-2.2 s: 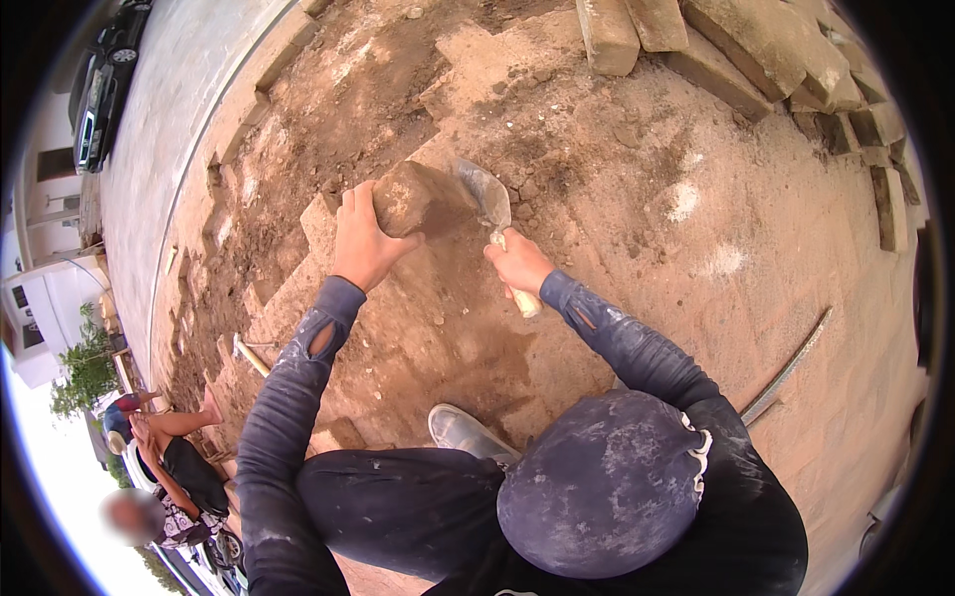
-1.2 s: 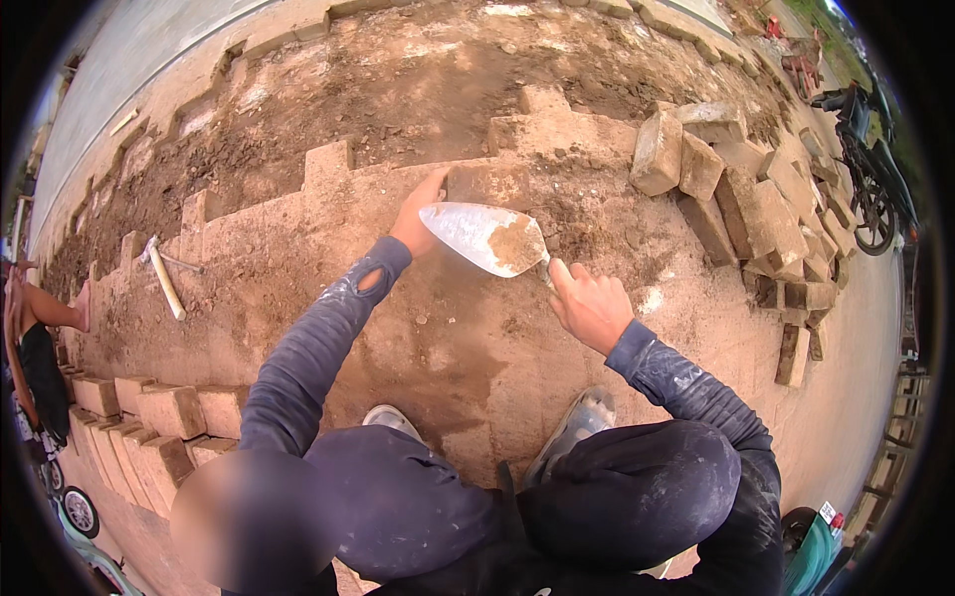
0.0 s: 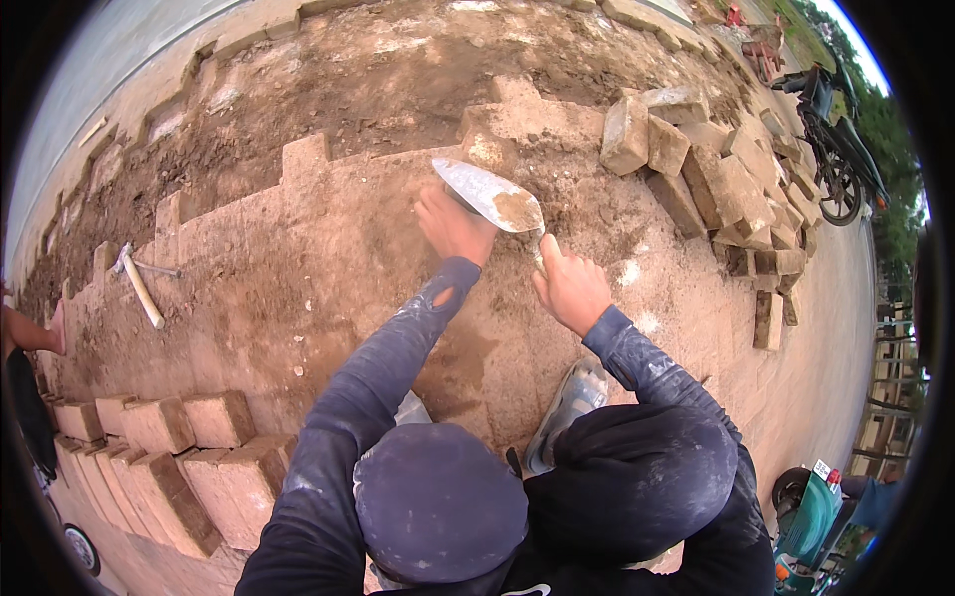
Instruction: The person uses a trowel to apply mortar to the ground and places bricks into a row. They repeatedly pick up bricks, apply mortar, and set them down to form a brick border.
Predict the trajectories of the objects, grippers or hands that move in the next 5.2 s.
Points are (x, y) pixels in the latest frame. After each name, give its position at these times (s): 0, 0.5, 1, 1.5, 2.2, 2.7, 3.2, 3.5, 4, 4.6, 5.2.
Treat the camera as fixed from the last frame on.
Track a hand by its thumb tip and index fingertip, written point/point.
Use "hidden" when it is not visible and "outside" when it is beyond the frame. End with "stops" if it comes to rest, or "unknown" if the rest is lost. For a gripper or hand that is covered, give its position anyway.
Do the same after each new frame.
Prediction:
metal trowel with pale handle: (510, 207) (573, 147) (597, 87) (531, 203) (509, 226) (502, 212) (527, 195) (536, 187) (466, 214) (554, 193) (526, 207)
dusty brown paving brick: (480, 158) (487, 172) (483, 192) (468, 172) (480, 185) (472, 177) (469, 191) (434, 197) (399, 216) (501, 184) (491, 165)
left hand: (493, 198)/(446, 183) (511, 216)/(451, 187) (515, 187)/(505, 131) (500, 138)/(445, 125) (499, 131)/(451, 126) (481, 123)/(445, 138) (463, 134)/(453, 149) (397, 144)/(385, 168) (363, 150)/(366, 179) (509, 128)/(504, 137) (489, 159)/(476, 130)
right hand: (539, 272)/(551, 247) (572, 206)/(588, 190) (585, 131)/(597, 128) (489, 240)/(493, 242) (481, 249)/(483, 258) (468, 250)/(473, 254) (501, 234)/(506, 237) (521, 250)/(527, 249) (467, 262)/(480, 253) (533, 244)/(544, 242) (564, 264)/(570, 242)

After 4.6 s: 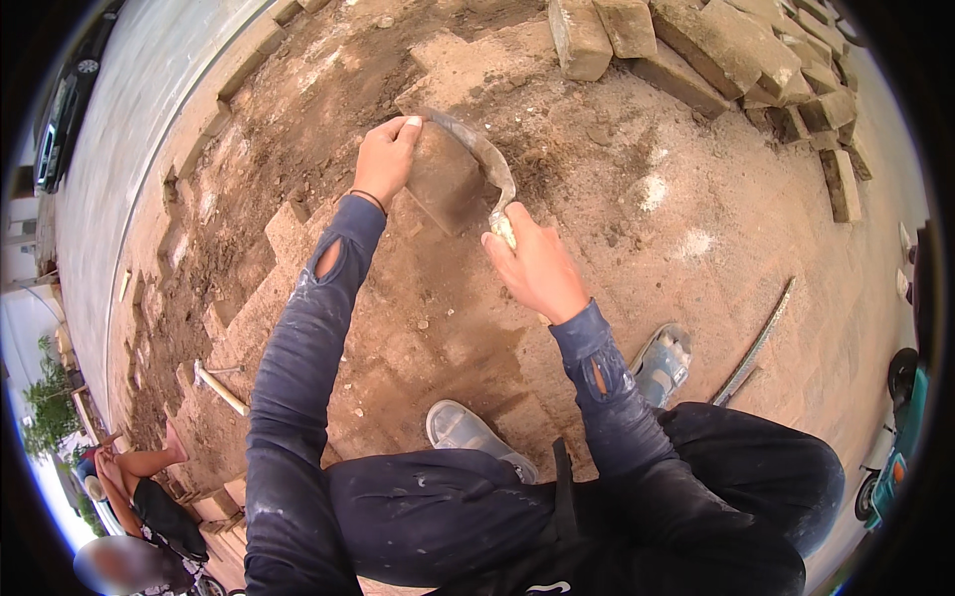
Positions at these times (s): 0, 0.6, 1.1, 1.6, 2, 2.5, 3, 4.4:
metal trowel with pale handle: (492, 164) (464, 200) (453, 195) (573, 103) (551, 194) (486, 196) (487, 214) (477, 207)
dusty brown paving brick: (445, 176) (433, 155) (424, 151) (440, 194) (455, 183) (441, 174) (441, 183) (428, 179)
left hand: (414, 118)/(424, 124) (426, 152)/(400, 129) (386, 151)/(418, 152) (423, 235)/(457, 144) (480, 178)/(401, 138) (465, 136)/(383, 142) (435, 132)/(380, 136) (415, 131)/(388, 135)
right hand: (491, 237)/(509, 223) (539, 240)/(533, 214) (523, 248)/(526, 215) (549, 166)/(553, 169) (493, 230)/(501, 236) (421, 243)/(430, 235) (449, 257)/(458, 259) (445, 255)/(454, 250)

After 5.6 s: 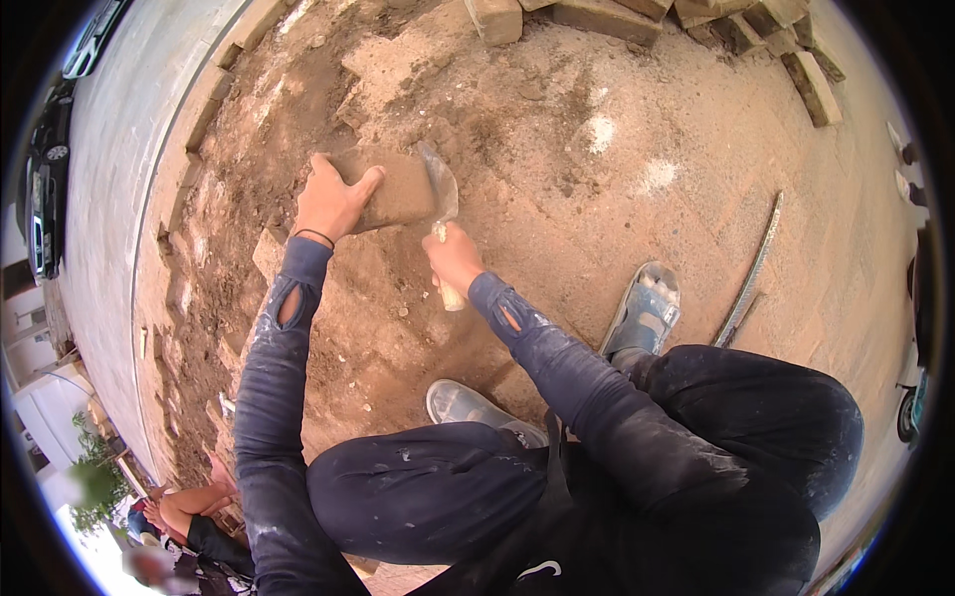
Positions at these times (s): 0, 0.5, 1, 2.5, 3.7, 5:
metal trowel with pale handle: (443, 194) (424, 241) (444, 130) (522, 109) (441, 174) (700, 152)
dusty brown paving brick: (385, 188) (371, 228) (388, 212) (364, 384) hidden hidden
dusty brown paving brick: outside outside outside outside outside (541, 14)
left hand: (381, 169)/(326, 164) (372, 221)/(326, 234) (399, 238)/(345, 213) (357, 397)/(345, 409) (298, 495)/(291, 499) (515, 49)/outside
right hand: (429, 238)/(439, 237) (408, 292)/(416, 280) (445, 191)/(452, 180) (558, 148)/(565, 148) (471, 229)/(481, 224) (653, 191)/(658, 196)

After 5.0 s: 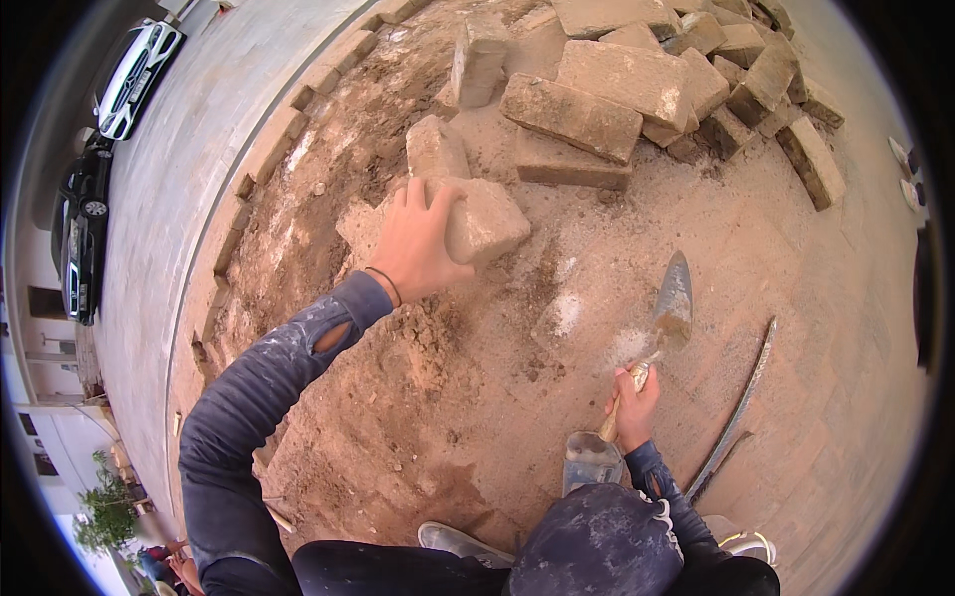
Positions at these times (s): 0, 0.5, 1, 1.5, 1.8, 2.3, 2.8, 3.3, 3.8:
metal trowel with pale handle: (671, 316) (581, 333) (433, 388) (386, 386) (384, 376) (348, 397) (399, 382) (399, 378) (406, 376)
dusty brown paving brick: (477, 223) (351, 429) (341, 399) (338, 406) (337, 402) (329, 401) (344, 403) stops
left hand: (457, 267)/(450, 195) (347, 439)/(313, 396) (343, 418)/(299, 380) (345, 423)/(302, 389) (344, 424)/(301, 385) (341, 419)/(298, 383) (346, 411)/(298, 378) (330, 386)/(305, 378) (335, 404)/(306, 360)
right hand: (617, 369)/(623, 372) (552, 398)/(559, 394) (441, 441)/(459, 427) (396, 424)/(413, 417) (388, 416)/(406, 413) (366, 453)/(376, 439) (411, 417)/(427, 414) (404, 421)/(420, 414) (412, 424)/(428, 419)

